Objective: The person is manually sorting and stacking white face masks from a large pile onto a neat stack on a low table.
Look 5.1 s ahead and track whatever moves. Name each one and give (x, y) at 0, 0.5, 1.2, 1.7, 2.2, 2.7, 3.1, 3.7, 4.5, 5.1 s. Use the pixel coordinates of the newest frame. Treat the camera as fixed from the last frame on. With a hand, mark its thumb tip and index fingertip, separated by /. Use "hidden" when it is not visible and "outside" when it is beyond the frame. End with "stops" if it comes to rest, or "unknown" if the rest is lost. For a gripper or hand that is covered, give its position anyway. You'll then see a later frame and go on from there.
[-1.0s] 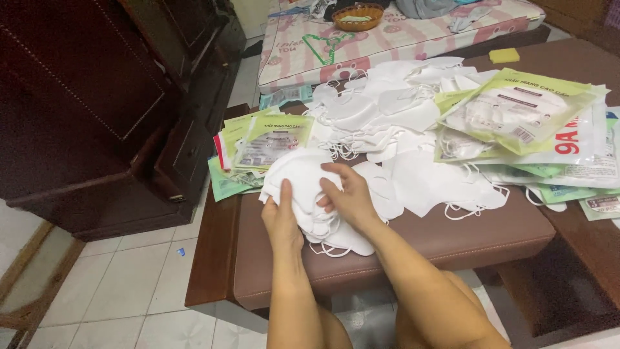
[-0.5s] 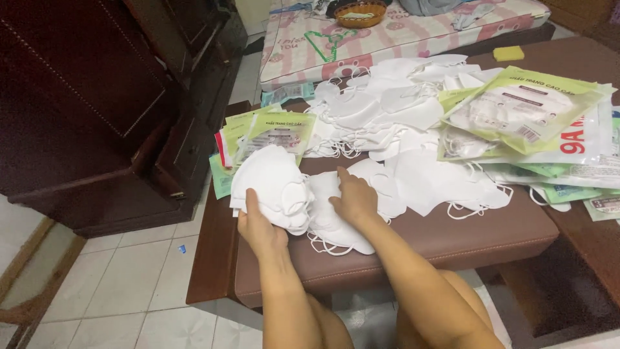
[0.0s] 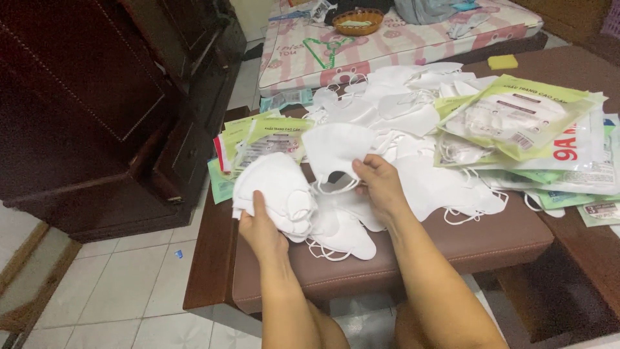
stack of white face masks: (274, 193) (278, 196) (276, 194) (308, 192) (322, 204) (264, 194) (262, 193) (267, 196) (270, 197) (282, 197)
white face mask: (337, 150) (279, 180) (275, 183) hidden hidden hidden hidden hidden hidden hidden
white face mask: hidden (334, 206) (340, 167) (311, 181) (320, 190) (260, 190) (256, 187) (265, 190) hidden hidden
white face mask: hidden hidden hidden hidden hidden (323, 195) (322, 197) (342, 156) (272, 192) (271, 186)
white face mask: hidden hidden hidden hidden hidden hidden hidden (318, 210) (323, 200) (313, 176)
left hand: (255, 190)/(254, 191) (257, 187)/(257, 189) (263, 188)/(258, 190) (271, 179)/(290, 180) (308, 186)/(299, 186) (244, 193)/(247, 198) (240, 193)/(242, 196) (267, 199)/(264, 185) (262, 197)/(258, 186) (257, 180)/(274, 180)
right hand: (356, 163)/(356, 163) (336, 180)/(339, 177) (353, 167)/(354, 151) (305, 212)/(297, 209) (356, 163)/(355, 162) (324, 199)/(340, 169) (326, 204)/(345, 164) (372, 155)/(369, 153) (328, 202)/(337, 182) (333, 176)/(337, 166)

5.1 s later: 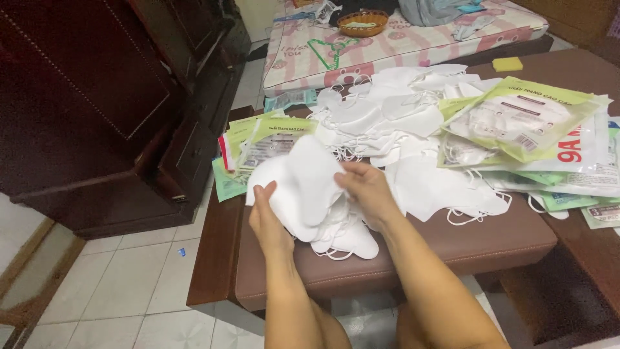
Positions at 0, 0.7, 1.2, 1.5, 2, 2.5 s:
stack of white face masks: (283, 197) (280, 202) (267, 198) (294, 203) (277, 198) (258, 195)
white face mask: (314, 175) (278, 196) (266, 194) hidden hidden hidden
white face mask: hidden (327, 199) (334, 154) (296, 189) (276, 192) (256, 190)
white face mask: hidden hidden (325, 219) (327, 212) (329, 201) (338, 162)
left hand: (258, 180)/(275, 179) (272, 197)/(228, 189) (258, 190)/(256, 184) (280, 189)/(281, 189) (268, 196)/(245, 183) (252, 199)/(247, 188)
right hand: (335, 176)/(338, 166) (330, 203)/(342, 178) (355, 160)/(355, 162) (320, 188)/(322, 188) (331, 198)/(346, 171) (363, 157)/(362, 155)

